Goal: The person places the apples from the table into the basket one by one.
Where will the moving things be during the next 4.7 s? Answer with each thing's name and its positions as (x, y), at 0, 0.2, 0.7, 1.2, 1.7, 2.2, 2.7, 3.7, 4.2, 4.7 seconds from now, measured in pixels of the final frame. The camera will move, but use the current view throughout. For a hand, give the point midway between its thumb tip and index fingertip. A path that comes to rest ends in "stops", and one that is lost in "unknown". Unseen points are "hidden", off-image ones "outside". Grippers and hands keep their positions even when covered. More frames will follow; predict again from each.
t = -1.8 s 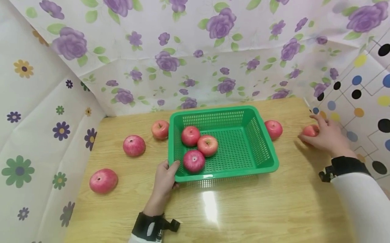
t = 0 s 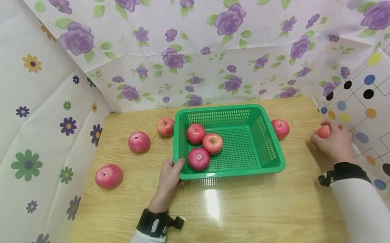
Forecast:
small red-orange apple: (325, 132) (326, 129) (323, 122) (298, 109) (249, 120) (234, 127) (226, 128) (222, 130) stops
right hand: (312, 129) (313, 127) (310, 119) (286, 108) (242, 121) (226, 128) (220, 130) (216, 132) stops

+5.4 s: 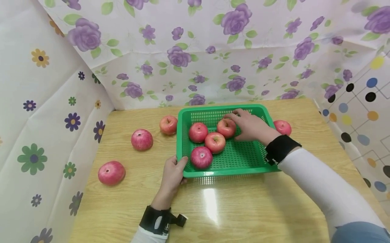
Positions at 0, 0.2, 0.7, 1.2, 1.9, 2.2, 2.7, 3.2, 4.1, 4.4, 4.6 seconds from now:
right hand: (226, 129) (230, 127) (238, 118) (250, 111) (278, 111) (278, 118) (267, 127) (265, 126) (268, 127) (270, 128) (271, 131)

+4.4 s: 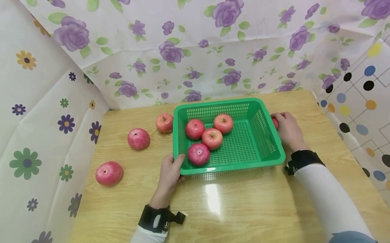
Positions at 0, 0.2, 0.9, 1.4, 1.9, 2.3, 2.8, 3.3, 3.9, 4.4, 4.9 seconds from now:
red apple: (276, 123) (279, 126) (287, 132) (289, 120) (266, 124) (233, 146) (226, 153) (223, 154) (224, 154) stops
right hand: (267, 122) (269, 125) (274, 131) (278, 120) (253, 125) (223, 143) (215, 148) (213, 153) (211, 153) (214, 151) (240, 138)

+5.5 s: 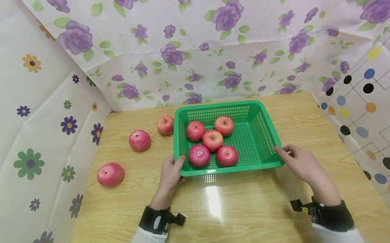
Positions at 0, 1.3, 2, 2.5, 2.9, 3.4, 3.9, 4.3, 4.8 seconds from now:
large pinkish-red apple: (110, 175) (110, 175) (110, 173) (112, 172) (111, 171) (109, 166) (146, 149) (193, 148) (222, 139)
left hand: (184, 156) (162, 151) (114, 163) (116, 166) (116, 165) (114, 160) (153, 144) (198, 145) (227, 139)

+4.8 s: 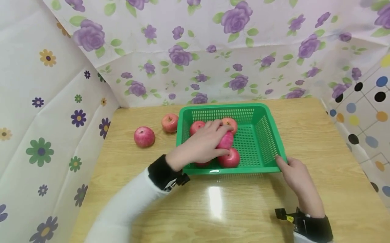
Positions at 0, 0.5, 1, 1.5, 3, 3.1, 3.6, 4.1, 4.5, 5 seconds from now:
large pinkish-red apple: (224, 140) (246, 137) (245, 142) (244, 144) stops
left hand: (228, 140) (248, 138) (248, 144) (247, 144) (245, 128) (242, 125) (198, 111) (157, 122) (154, 134) (152, 137)

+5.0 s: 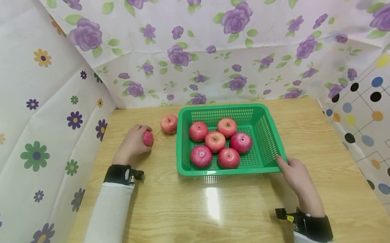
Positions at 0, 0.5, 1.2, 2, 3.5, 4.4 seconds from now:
speckled pinkish-red apple: (146, 138) (145, 138) (145, 138) (145, 130) (222, 109) (247, 116)
left hand: (150, 138) (149, 139) (150, 138) (149, 130) (225, 109) (249, 115)

